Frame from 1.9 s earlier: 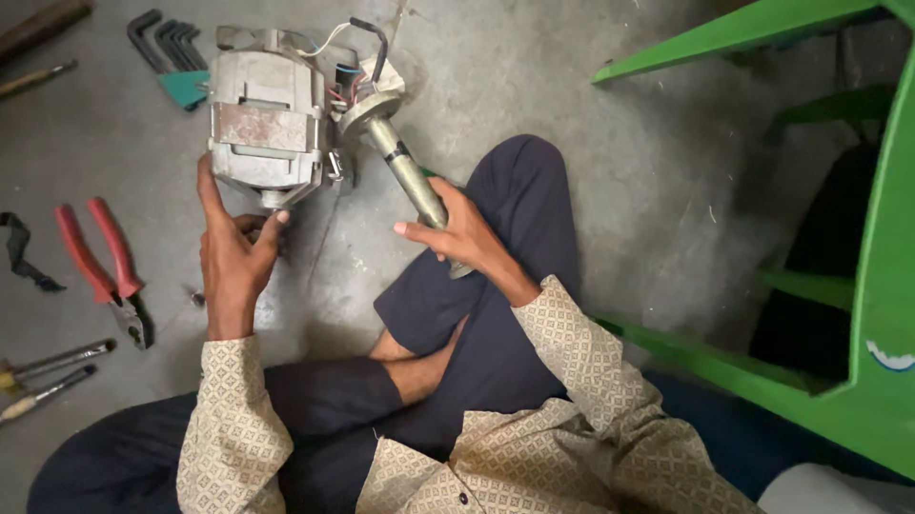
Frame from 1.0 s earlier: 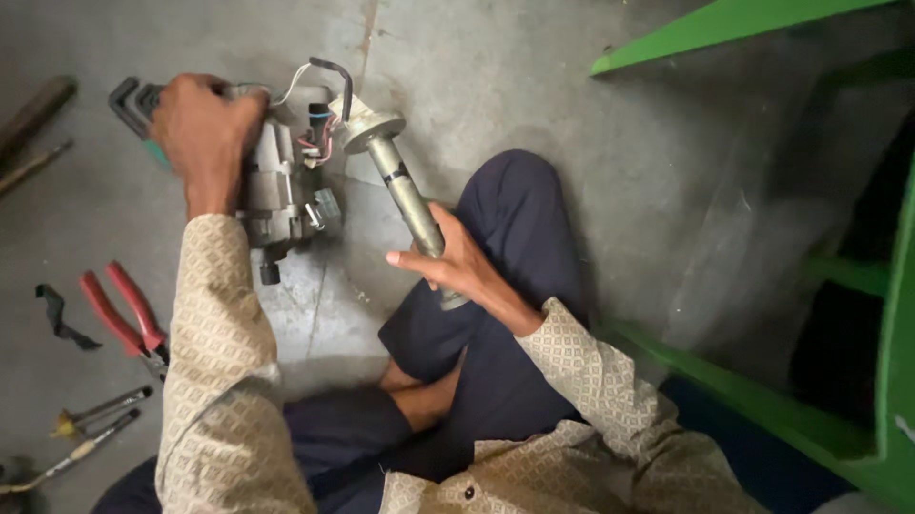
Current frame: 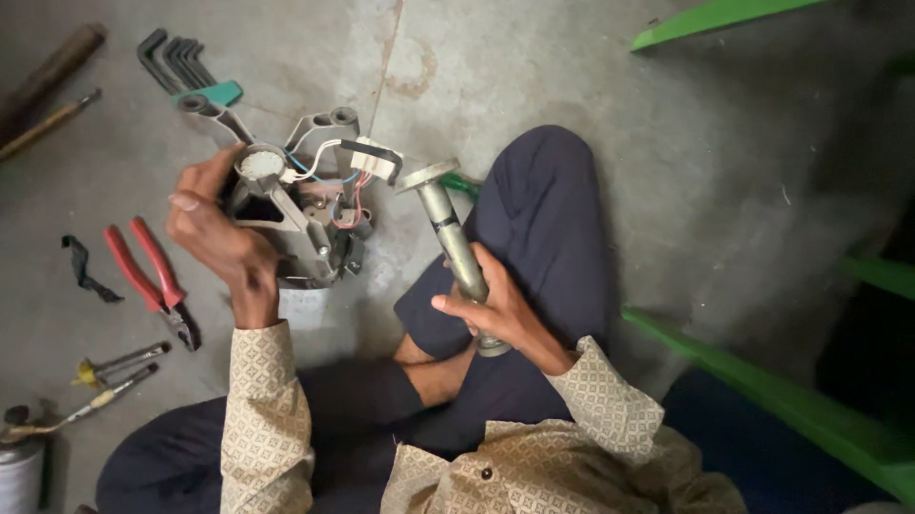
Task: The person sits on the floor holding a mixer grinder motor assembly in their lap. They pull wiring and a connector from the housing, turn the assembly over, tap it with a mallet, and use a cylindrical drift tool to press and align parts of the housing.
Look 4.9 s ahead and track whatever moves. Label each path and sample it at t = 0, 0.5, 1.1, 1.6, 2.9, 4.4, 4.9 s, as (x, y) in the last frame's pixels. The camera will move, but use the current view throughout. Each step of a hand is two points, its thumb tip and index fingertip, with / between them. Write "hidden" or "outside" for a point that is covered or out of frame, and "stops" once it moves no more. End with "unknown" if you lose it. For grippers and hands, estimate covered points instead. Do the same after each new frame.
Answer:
grey electric motor assembly with wires: (290, 211) (293, 213) (291, 216) (289, 218) (337, 199) (321, 150) (333, 130)
left hand: (179, 194)/(239, 150) (184, 208)/(239, 147) (180, 219)/(242, 143) (184, 209)/(242, 145) (303, 130)/(242, 116) (308, 92)/(272, 69) (307, 71)/(278, 53)

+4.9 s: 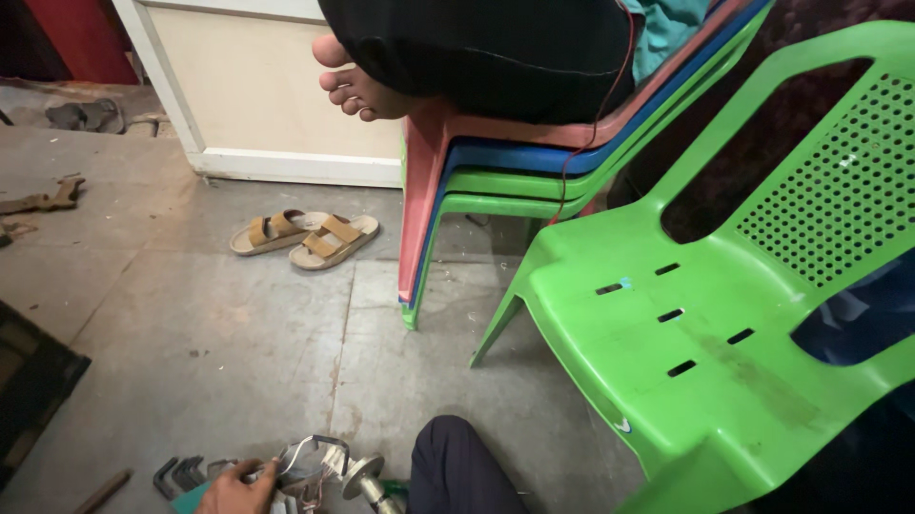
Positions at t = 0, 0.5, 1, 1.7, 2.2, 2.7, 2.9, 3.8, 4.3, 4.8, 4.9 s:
grey electric motor assembly with wires: (293, 494) outside outside outside outside outside outside outside outside outside outside
flanged cylindrical metal drift tool: hidden outside outside outside outside (309, 513) (295, 490) (290, 480) (373, 408) (356, 424) (352, 455)
left hand: (277, 454)/(255, 454) (233, 484)/outside outside outside outside outside outside outside outside outside outside

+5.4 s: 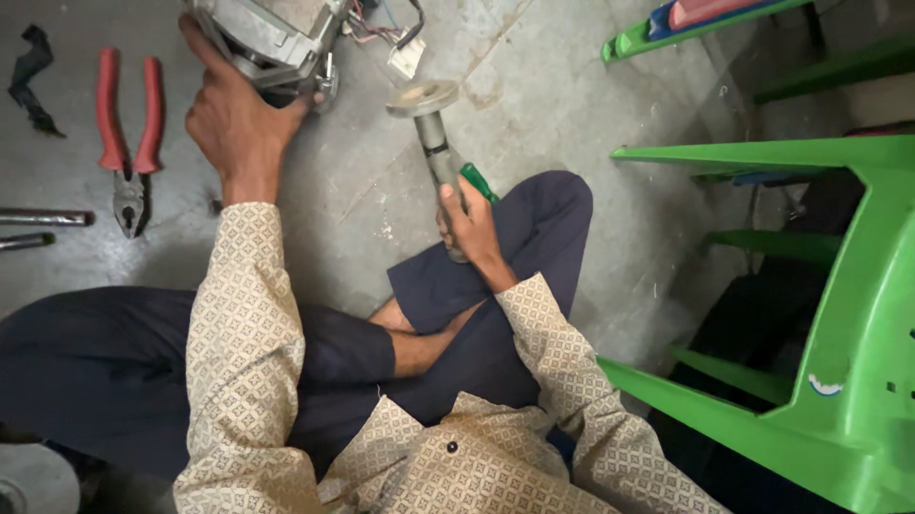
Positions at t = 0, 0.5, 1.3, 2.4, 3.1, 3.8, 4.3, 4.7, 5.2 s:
grey electric motor assembly with wires: (274, 29) outside outside outside outside outside outside outside (218, 1)
flanged cylindrical metal drift tool: (442, 166) (413, 163) (416, 154) (409, 152) (401, 174) (383, 176) (380, 174) (362, 180) (352, 192)
left hand: (308, 95)/(171, 16) (309, 92)/(176, 21) (313, 88)/(191, 16) (293, 73)/(184, 8) (299, 79)/(233, 34) (283, 94)/(187, 30) (295, 99)/(196, 34) (281, 89)/(190, 35) (258, 99)/(188, 68)
right hand: (444, 186)/(446, 203) (422, 193)/(427, 188) (410, 179)/(425, 184) (401, 186)/(421, 180) (389, 203)/(410, 174) (386, 210)/(406, 189) (382, 212)/(402, 188) (373, 235)/(393, 203) (370, 257)/(388, 205)

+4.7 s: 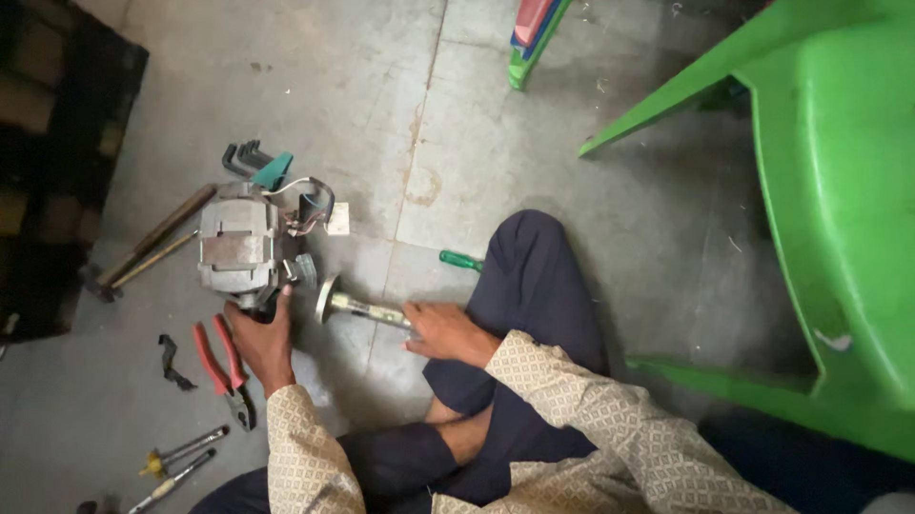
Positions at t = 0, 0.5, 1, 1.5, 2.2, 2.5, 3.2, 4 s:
grey electric motor assembly with wires: (240, 248) (235, 263) (240, 260) (243, 245) (233, 245) (235, 247) (227, 266) (246, 236)
flanged cylindrical metal drift tool: (376, 311) (372, 325) (372, 321) (381, 305) (392, 288) (390, 289) (393, 285) (399, 283)
left hand: (289, 289)/(230, 293) (284, 302)/(239, 311) (288, 299)/(242, 306) (290, 281)/(239, 289) (274, 272)/(233, 284) (274, 269)/(232, 281) (261, 278)/(236, 289) (287, 260)/(246, 280)
right hand: (405, 347)/(410, 313) (410, 367)/(405, 318) (411, 360)/(404, 315) (411, 339)/(407, 303) (411, 317)/(407, 283) (407, 319)/(405, 287) (418, 314)/(412, 286) (416, 312)/(412, 278)

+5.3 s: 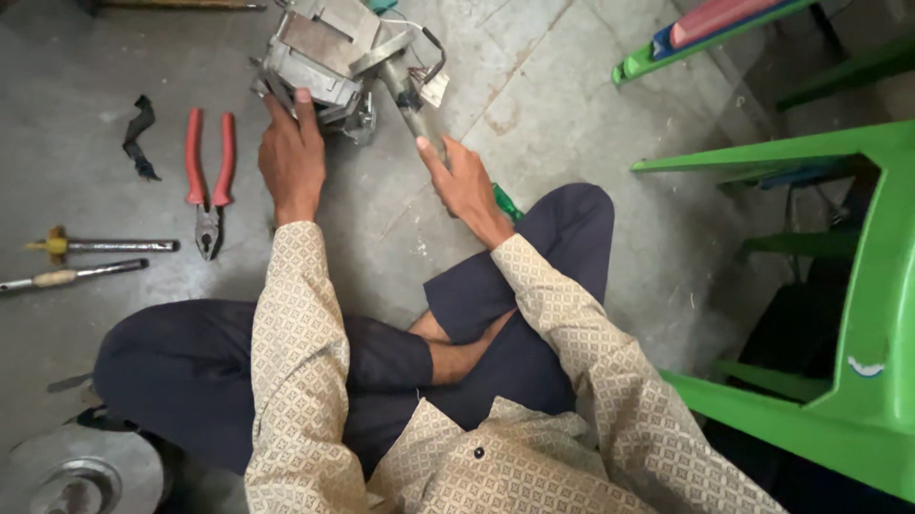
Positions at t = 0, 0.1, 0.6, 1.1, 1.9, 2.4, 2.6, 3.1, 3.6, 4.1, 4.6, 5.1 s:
grey electric motor assembly with wires: (323, 54) (325, 57) (327, 63) (319, 68) (316, 52) (326, 57) (326, 58) (310, 68) (332, 69) (319, 75) (299, 126) (306, 128)
flanged cylindrical metal drift tool: (415, 114) (417, 115) (684, 108) (502, 149) (471, 186) (452, 195) (446, 196) (443, 200) (439, 193) (442, 188) (452, 183) (447, 182)
left hand: (303, 89)/(270, 88) (304, 89)/(272, 89) (304, 90)/(264, 90) (301, 91)/(266, 90) (315, 71)/(243, 36) outside outside (362, 9)/outside outside outside/(302, 6) (298, 47)/(263, 38) (288, 58)/(262, 46)
right hand: (421, 140)/(436, 167) (425, 136)/(438, 168) (648, 174)/(590, 108) (511, 163)/(486, 197) (483, 200)/(472, 229) (465, 212)/(464, 243) (458, 215)/(459, 244) (454, 215)/(451, 240) (453, 213)/(449, 236) (454, 211)/(458, 239) (460, 202)/(461, 230) (456, 203)/(458, 227)

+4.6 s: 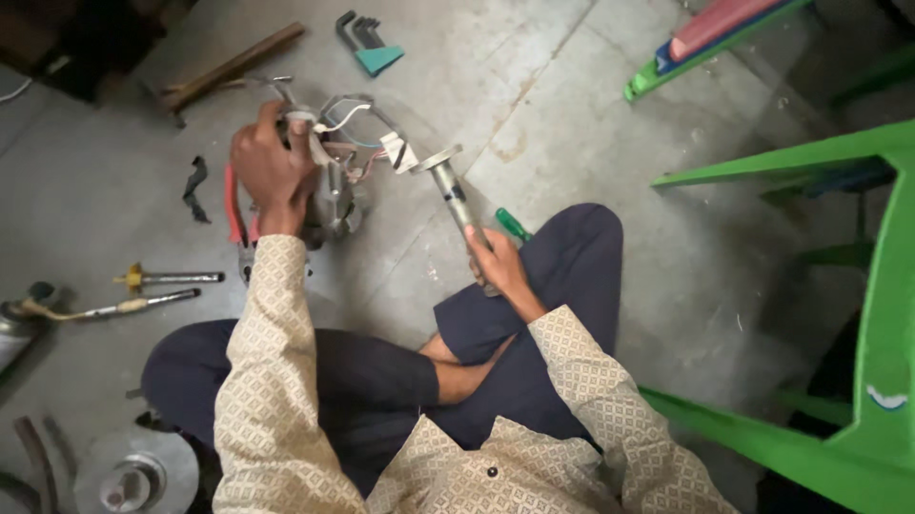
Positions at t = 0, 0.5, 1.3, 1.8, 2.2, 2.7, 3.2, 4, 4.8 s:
flanged cylindrical metal drift tool: (460, 211) (455, 211) (481, 201) (481, 196) (471, 194) (472, 197) (468, 203) (456, 205) (450, 205)
left hand: (303, 111)/(281, 105) (293, 121)/(281, 111) (326, 112)/(283, 101) (332, 112)/(288, 103) (314, 116)/(289, 102) (317, 130)/(282, 102) (317, 136)/(267, 116) (318, 136)/(276, 120) (313, 135)/(262, 112)
right hand: (468, 229)/(473, 255) (463, 231)/(468, 253) (473, 222)/(484, 234) (481, 199)/(482, 224) (477, 204)/(479, 228) (478, 206)/(478, 229) (474, 210)/(476, 235) (464, 215)/(470, 239) (462, 216)/(469, 239)

